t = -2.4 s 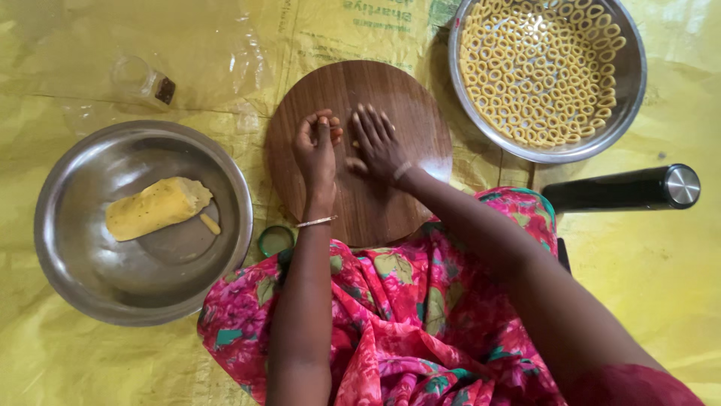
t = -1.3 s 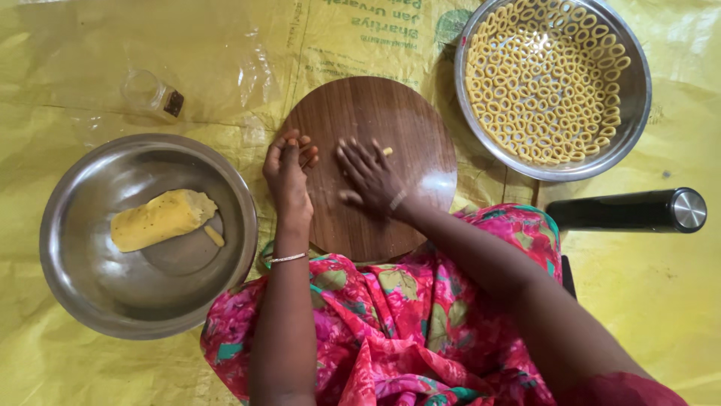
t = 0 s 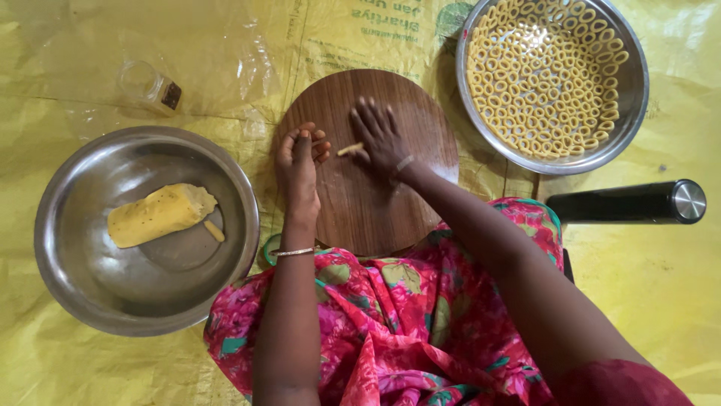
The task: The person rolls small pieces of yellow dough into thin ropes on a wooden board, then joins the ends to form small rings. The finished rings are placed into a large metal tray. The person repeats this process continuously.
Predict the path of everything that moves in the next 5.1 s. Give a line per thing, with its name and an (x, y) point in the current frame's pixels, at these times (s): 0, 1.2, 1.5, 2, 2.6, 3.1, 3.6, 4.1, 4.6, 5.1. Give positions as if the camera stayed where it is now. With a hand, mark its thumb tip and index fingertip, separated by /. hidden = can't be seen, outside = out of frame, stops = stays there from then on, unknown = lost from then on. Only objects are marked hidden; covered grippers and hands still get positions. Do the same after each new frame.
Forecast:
thin yellow dough rope: (360, 147) (388, 163) (389, 156) (389, 153) (381, 121) (385, 154) (376, 144) (376, 156) (375, 151) (369, 131)
left hand: (305, 133)/(311, 127) (305, 138)/(315, 136) (309, 134)/(318, 132) (311, 134)/(322, 132) (316, 130)/(328, 129) (318, 130)/(328, 130) (315, 131)/(325, 131) (319, 134)/(330, 133) stops
right hand: (349, 151)/(356, 109) (400, 187)/(408, 144) (373, 190)/(377, 145) (366, 181)/(372, 138) (327, 125)/(332, 85) (351, 198)/(346, 162) (328, 168)/(331, 128) (364, 185)/(368, 145) (366, 181)/(377, 137) (367, 139)/(378, 95)

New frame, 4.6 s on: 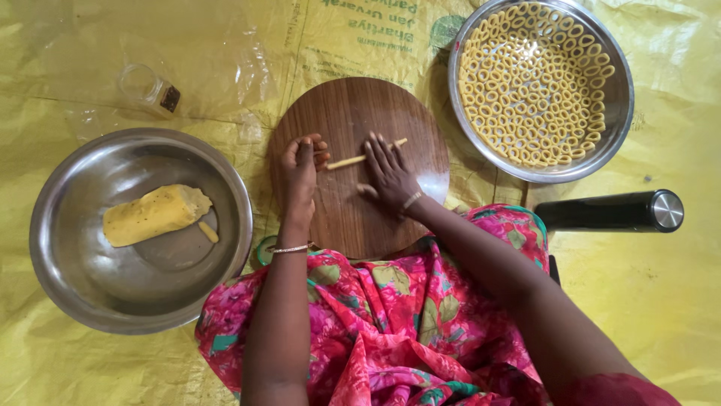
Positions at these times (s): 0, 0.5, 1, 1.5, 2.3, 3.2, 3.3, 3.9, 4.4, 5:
thin yellow dough rope: (367, 156) (361, 136) (377, 166) (371, 151) (380, 163) (379, 165) (382, 164) (378, 156) (373, 145) (374, 158)
right hand: (358, 185)/(369, 142) (360, 144)/(370, 102) (394, 202)/(403, 157) (383, 173)/(395, 128) (403, 186)/(411, 142) (372, 200)/(380, 154) (372, 208)/(380, 161) (348, 194)/(355, 147) (324, 172)/(333, 127) (326, 203)/(333, 157)

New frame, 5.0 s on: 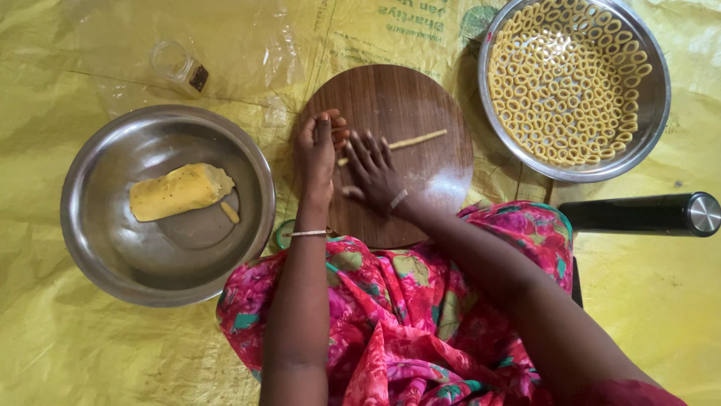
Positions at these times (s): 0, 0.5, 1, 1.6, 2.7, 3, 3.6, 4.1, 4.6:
thin yellow dough rope: (393, 147) (390, 155) (384, 130) (382, 131) (383, 154) (383, 153) (384, 150) (385, 130) (387, 154)
right hand: (342, 190)/(352, 144) (342, 208)/(347, 162) (324, 158)/(326, 122) (320, 159)/(317, 126) (329, 199)/(325, 163) (367, 181)/(375, 144) (376, 187)/(385, 144) (372, 148)/(384, 106) (400, 183)/(409, 140)

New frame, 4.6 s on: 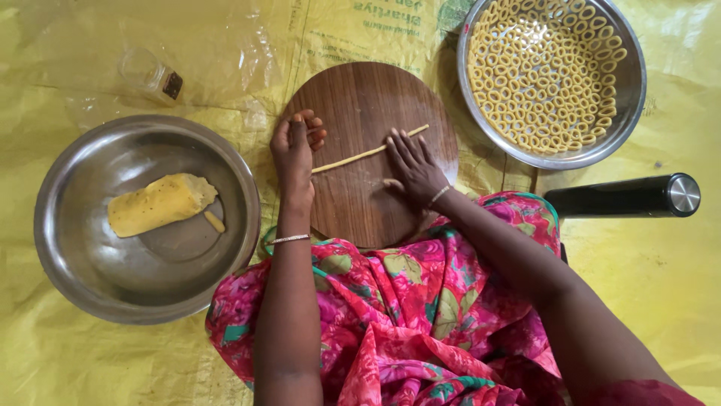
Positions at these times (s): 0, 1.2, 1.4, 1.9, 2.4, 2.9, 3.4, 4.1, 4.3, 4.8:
thin yellow dough rope: (370, 152) (374, 150) (373, 148) (377, 154) (376, 126) (376, 123) (382, 151) stops
right hand: (384, 181)/(391, 138) (400, 181)/(412, 134) (395, 164)/(408, 119) (412, 180)/(421, 135) (403, 150)/(419, 104) (403, 129)/(421, 87) (421, 157)/(432, 116) (371, 188)/(375, 145) (390, 171)/(401, 133) (385, 184)/(391, 143)

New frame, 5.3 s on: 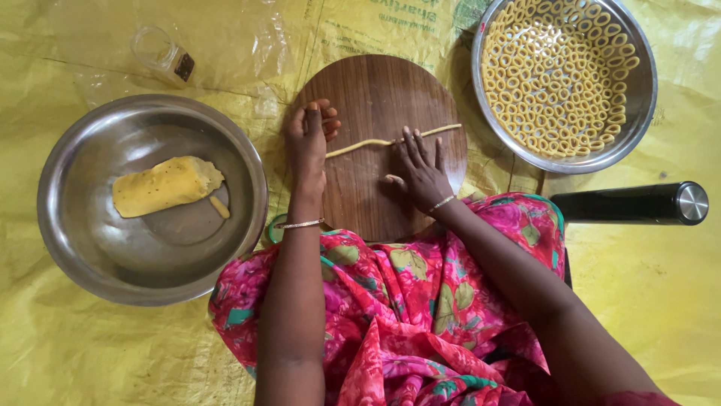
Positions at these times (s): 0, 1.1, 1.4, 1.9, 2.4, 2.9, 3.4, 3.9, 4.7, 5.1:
thin yellow dough rope: (393, 142) (388, 129) (385, 140) (382, 122) (383, 133) (383, 148) (378, 141) (374, 131) (375, 141) (374, 145)
left hand: (313, 104)/(326, 105) (307, 100)/(320, 100) (297, 97)/(311, 97) (296, 98)/(309, 96) (296, 98)/(309, 97) (294, 94)/(307, 93) (276, 96)/(290, 91) (277, 99)/(290, 95) (287, 100)/(300, 100) (290, 101)/(302, 102)
right hand: (389, 177)/(401, 137) (339, 153)/(357, 110) (343, 186)/(356, 140) (324, 145)/(341, 101) (324, 162)/(336, 118) (333, 196)/(341, 150) (319, 196)/(327, 149) (308, 173)/(320, 129) (410, 146)/(428, 108) (428, 164)/(444, 127)

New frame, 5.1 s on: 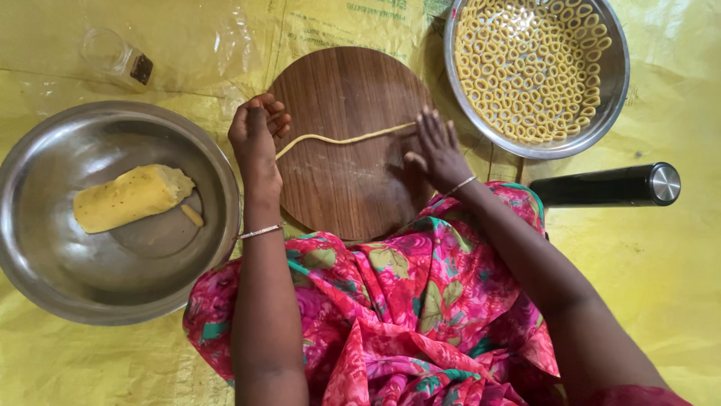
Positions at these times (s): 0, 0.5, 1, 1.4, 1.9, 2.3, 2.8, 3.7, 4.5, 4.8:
thin yellow dough rope: (351, 140) (355, 134) (358, 136) (354, 133) (367, 102) (355, 108) (344, 105) (345, 104) (346, 103) (353, 106)
left hand: (255, 102)/(270, 102) (262, 108)/(276, 108) (285, 155)/(277, 131) (290, 135)/(286, 128) (304, 122)/(298, 104) (337, 141)/(334, 141) (345, 139)/(348, 138) (360, 122)/(365, 121) (369, 126)/(363, 120) (352, 117)/(349, 115)
right hand: (408, 157)/(422, 117) (407, 145)/(424, 108) (438, 125)/(434, 104) (434, 109)/(436, 104) (444, 106)/(443, 102) (379, 150)/(373, 143) (377, 141)/(372, 138) (374, 131)/(371, 122) (374, 135)/(368, 122) (375, 131)/(374, 117)

